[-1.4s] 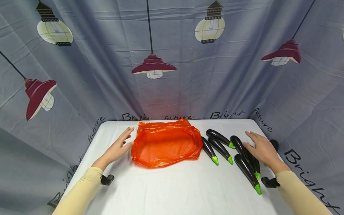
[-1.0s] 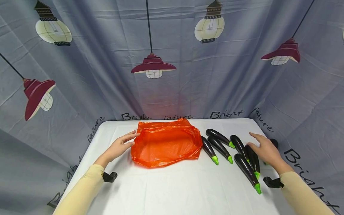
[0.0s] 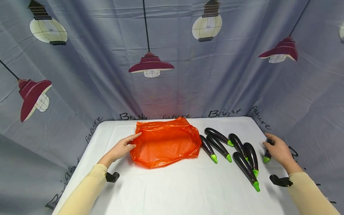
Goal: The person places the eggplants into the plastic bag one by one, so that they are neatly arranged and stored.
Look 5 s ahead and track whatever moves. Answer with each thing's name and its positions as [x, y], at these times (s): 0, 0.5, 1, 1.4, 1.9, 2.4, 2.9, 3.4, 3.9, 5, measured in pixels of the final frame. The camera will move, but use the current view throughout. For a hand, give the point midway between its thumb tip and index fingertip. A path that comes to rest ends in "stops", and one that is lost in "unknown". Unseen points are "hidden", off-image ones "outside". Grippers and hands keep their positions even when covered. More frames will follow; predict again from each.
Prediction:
dark purple eggplant with green stem: [268, 150] [268, 150] [270, 148] [269, 148] [266, 147] [263, 147] [263, 147] [263, 146] [263, 145] [235, 122]
right hand: [270, 137] [282, 141] [280, 149] [278, 150] [277, 149] [272, 147] [271, 147] [271, 146] [271, 144] [242, 122]

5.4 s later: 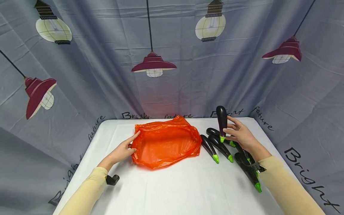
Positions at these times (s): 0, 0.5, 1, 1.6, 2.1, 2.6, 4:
dark purple eggplant with green stem: [222, 122] [206, 127] [192, 130] [173, 144] [162, 146] [151, 144] [144, 148]
right hand: [230, 123] [212, 126] [198, 130] [179, 143] [167, 146] [155, 144] [147, 149]

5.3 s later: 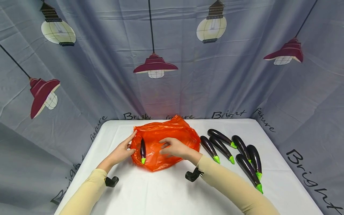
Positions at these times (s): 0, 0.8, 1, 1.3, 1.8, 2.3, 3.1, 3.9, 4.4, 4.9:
right hand: [162, 149] [195, 141] [211, 138] [230, 134] [251, 134] [259, 143] [262, 154] [261, 156] stops

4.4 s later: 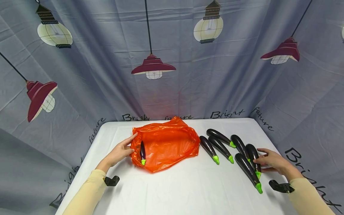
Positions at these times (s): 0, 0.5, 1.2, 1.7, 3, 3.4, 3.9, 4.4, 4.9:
dark purple eggplant with green stem: [254, 159] [254, 159] [255, 158] [256, 158] [238, 138] [225, 138] [210, 139] [197, 145] [179, 153]
right hand: [261, 156] [260, 156] [260, 156] [261, 155] [241, 136] [227, 135] [210, 135] [196, 139] [180, 147]

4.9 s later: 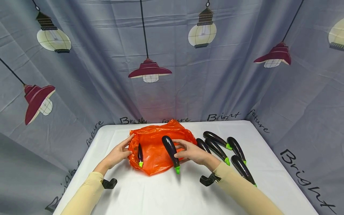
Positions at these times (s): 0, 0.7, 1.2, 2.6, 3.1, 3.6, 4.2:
dark purple eggplant with green stem: [172, 153] [157, 151] [150, 149] [145, 150] stops
right hand: [176, 149] [160, 148] [153, 146] [149, 146] stops

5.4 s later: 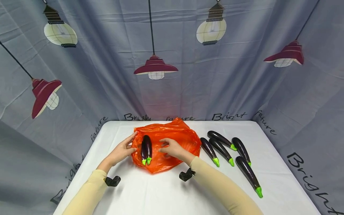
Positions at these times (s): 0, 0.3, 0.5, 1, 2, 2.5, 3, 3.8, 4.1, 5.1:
right hand: [162, 147] [166, 147] [170, 147] [195, 148] [242, 148] [248, 152] [250, 157] [252, 166] [253, 170] [253, 173]

